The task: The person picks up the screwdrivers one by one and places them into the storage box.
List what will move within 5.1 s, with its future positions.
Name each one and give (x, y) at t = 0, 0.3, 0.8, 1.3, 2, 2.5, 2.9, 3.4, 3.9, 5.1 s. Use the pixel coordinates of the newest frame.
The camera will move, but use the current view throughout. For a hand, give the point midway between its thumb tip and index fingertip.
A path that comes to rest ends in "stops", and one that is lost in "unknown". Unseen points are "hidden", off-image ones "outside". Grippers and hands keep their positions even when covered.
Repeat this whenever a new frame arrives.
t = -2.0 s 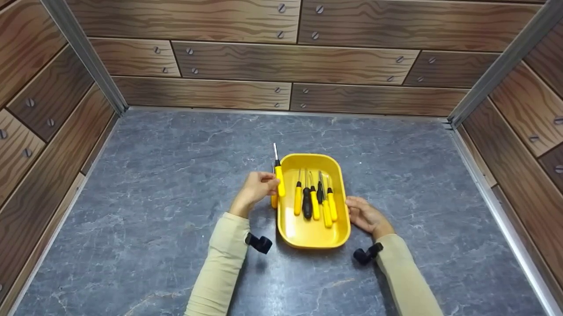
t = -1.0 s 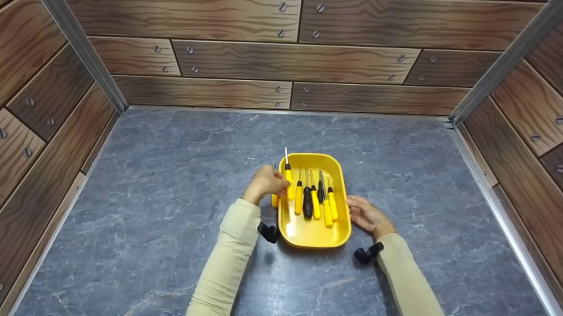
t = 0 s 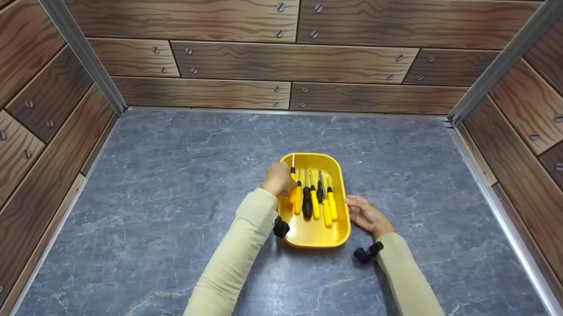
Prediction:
yellow-handled screwdriver with black collar: (293, 181) (295, 182) (294, 187) (293, 192) stops
left hand: (300, 186) (301, 184) (302, 187) (304, 186) (304, 187) (302, 186) (302, 184) (299, 187) (296, 185) (280, 191)

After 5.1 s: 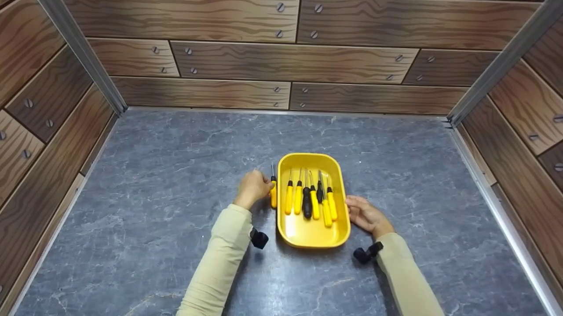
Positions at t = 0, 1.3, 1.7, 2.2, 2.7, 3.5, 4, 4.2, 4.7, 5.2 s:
yellow-handled screwdriver with black collar: (274, 189) (274, 189) (274, 189) (274, 188) (271, 188) (269, 187) (271, 184) (270, 181) (272, 177) (273, 175)

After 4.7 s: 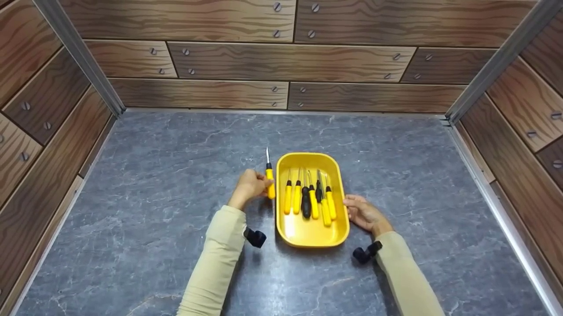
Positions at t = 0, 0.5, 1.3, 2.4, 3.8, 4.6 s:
yellow-handled screwdriver with black collar: (270, 177) (271, 175) (277, 176) (284, 177) (292, 180) (296, 182)
left hand: (280, 187) (281, 185) (287, 186) (294, 188) (299, 189) (301, 188)

